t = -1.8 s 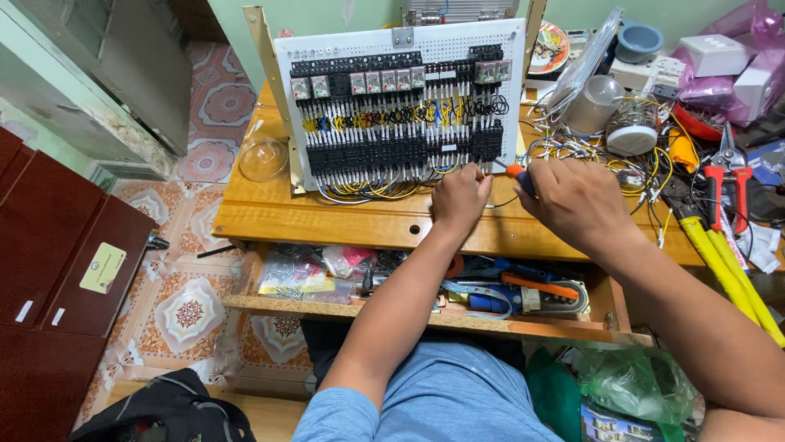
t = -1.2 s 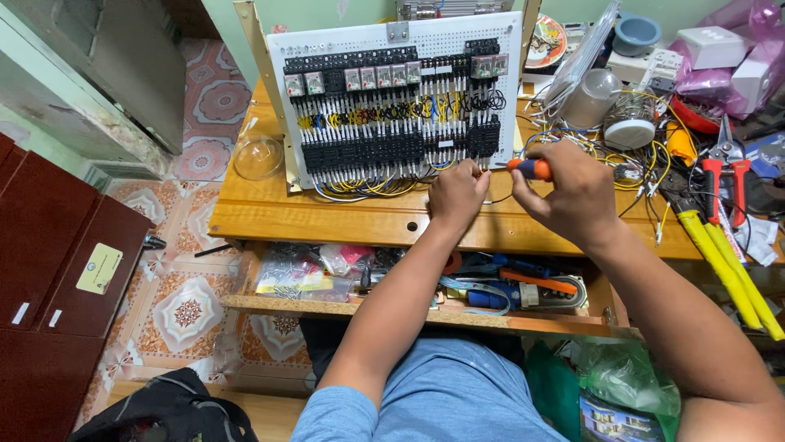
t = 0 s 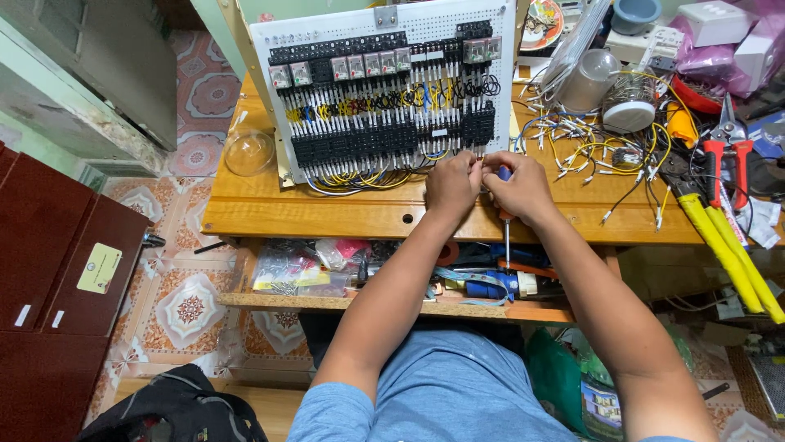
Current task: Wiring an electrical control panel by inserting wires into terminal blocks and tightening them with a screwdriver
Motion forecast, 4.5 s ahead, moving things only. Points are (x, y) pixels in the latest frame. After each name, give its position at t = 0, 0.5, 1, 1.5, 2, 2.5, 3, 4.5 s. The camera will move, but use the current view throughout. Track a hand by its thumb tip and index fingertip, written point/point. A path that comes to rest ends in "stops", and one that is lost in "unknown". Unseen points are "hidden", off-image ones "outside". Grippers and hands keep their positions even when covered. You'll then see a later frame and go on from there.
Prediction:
orange and blue screwdriver: (505, 210) (498, 200) (523, 200) hidden hidden hidden (622, 144) (533, 202)
black wire with white ferrules: (482, 184) (483, 179) (492, 181) (515, 177) (512, 180) (509, 181) (511, 181) hidden
short black wire with white ferrules: hidden hidden hidden hidden hidden (586, 162) (599, 147) (496, 186)
left hand: (478, 165)/(474, 164) (476, 166)/(474, 166) (479, 164)/(474, 166) (500, 169)/(496, 171) (499, 168)/(496, 172) (500, 168)/(496, 171) (499, 170)/(496, 172) (487, 150)/(487, 137)
right hand: (492, 174)/(482, 161) (485, 163)/(481, 164) (502, 158)/(497, 161) (616, 159)/(613, 156) (592, 168)/(590, 162) (585, 156)/(587, 152) (601, 138)/(607, 132) (506, 158)/(518, 142)

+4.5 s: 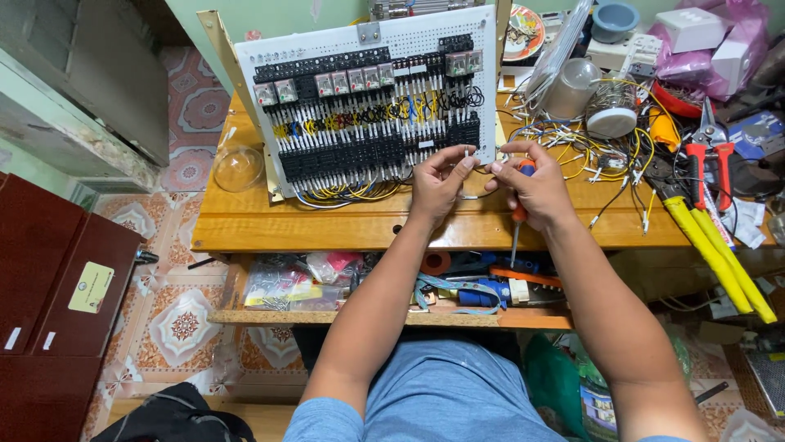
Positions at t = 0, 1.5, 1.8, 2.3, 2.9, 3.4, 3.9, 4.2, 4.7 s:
orange and blue screwdriver: (520, 209) (522, 209) (521, 209) (539, 204) (531, 194) (498, 155) (492, 161) stops
left hand: (473, 159)/(472, 146) (472, 157)/(470, 153) (476, 162)/(473, 156) (460, 173)/(460, 175) (464, 166)/(465, 176) stops
right hand: (492, 166)/(502, 151) (496, 163)/(502, 158) (498, 165)/(503, 160) (518, 156)/(525, 144) (525, 170)/(527, 154) (491, 160)/(509, 166) (492, 171)/(496, 169) (485, 164)/(485, 158) (489, 161)/(483, 160)

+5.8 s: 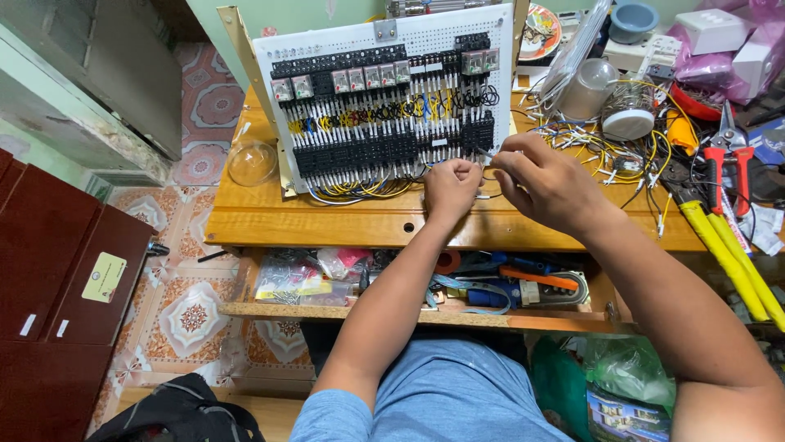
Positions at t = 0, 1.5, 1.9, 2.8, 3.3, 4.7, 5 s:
orange and blue screwdriver: (498, 160) (502, 156) (503, 158) (501, 161) (497, 161) (501, 167) (545, 181)
right hand: (503, 168)/(497, 167) (513, 169)/(506, 166) (511, 170)/(506, 169) (506, 172)/(502, 169) (511, 182)/(500, 170) (496, 176)/(503, 161) (539, 146)/(549, 147)

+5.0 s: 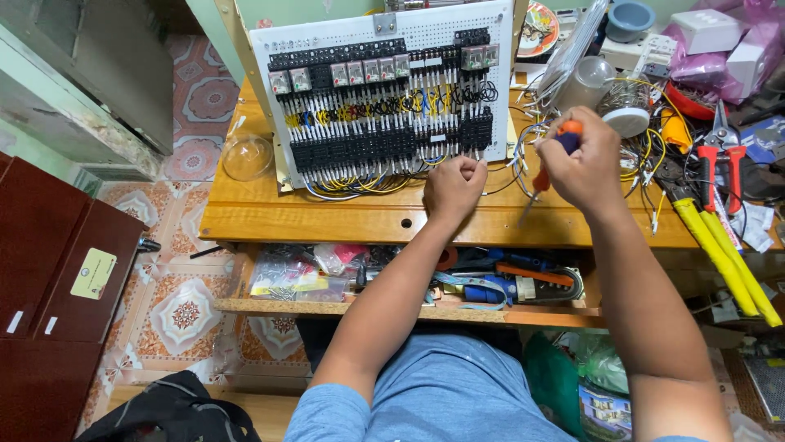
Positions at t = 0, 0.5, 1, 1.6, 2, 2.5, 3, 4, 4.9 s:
orange and blue screwdriver: (545, 177) (515, 204) (511, 205) (506, 201) (515, 197) (513, 194) (541, 184) (530, 151) (513, 163)
right hand: (540, 142)/(550, 143) (498, 166)/(498, 164) (493, 167)/(491, 162) (486, 166)/(481, 163) (490, 163)/(489, 161) (489, 158)/(490, 153) (540, 134)/(540, 130) (544, 150)/(546, 149) (511, 162)/(512, 154)

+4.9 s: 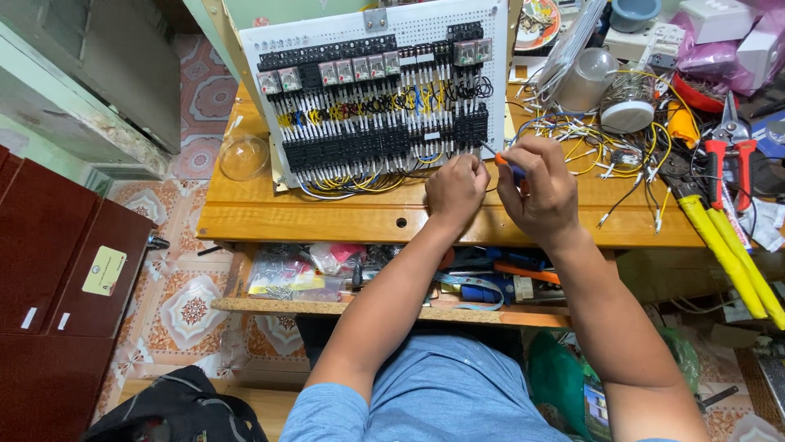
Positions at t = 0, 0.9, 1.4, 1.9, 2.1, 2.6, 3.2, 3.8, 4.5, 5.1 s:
right hand: (502, 161)/(502, 152) (501, 160)/(502, 157) (508, 160)/(499, 152) (502, 160)/(503, 151) (502, 162)/(505, 153) (501, 167)/(503, 159) (510, 166)/(507, 156) (506, 162)/(506, 160) (502, 160)/(522, 145) (501, 164)/(522, 145)

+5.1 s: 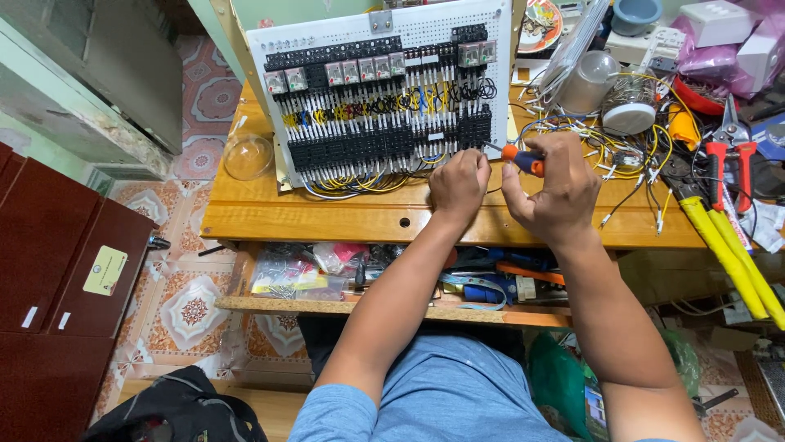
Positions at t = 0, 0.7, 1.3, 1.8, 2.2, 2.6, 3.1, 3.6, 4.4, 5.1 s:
orange and blue screwdriver: (513, 155) (509, 159) (524, 167) (522, 207) (517, 208) (517, 210) (517, 212) (514, 207) stops
right hand: (504, 162)/(525, 143) (501, 160)/(515, 153) (538, 155)/(548, 158) (498, 167)/(497, 152) (487, 172)/(484, 160) (486, 173)/(482, 163) (485, 175)/(480, 162) (486, 168)/(485, 164) (484, 166)/(484, 165) (484, 160)/(483, 165)

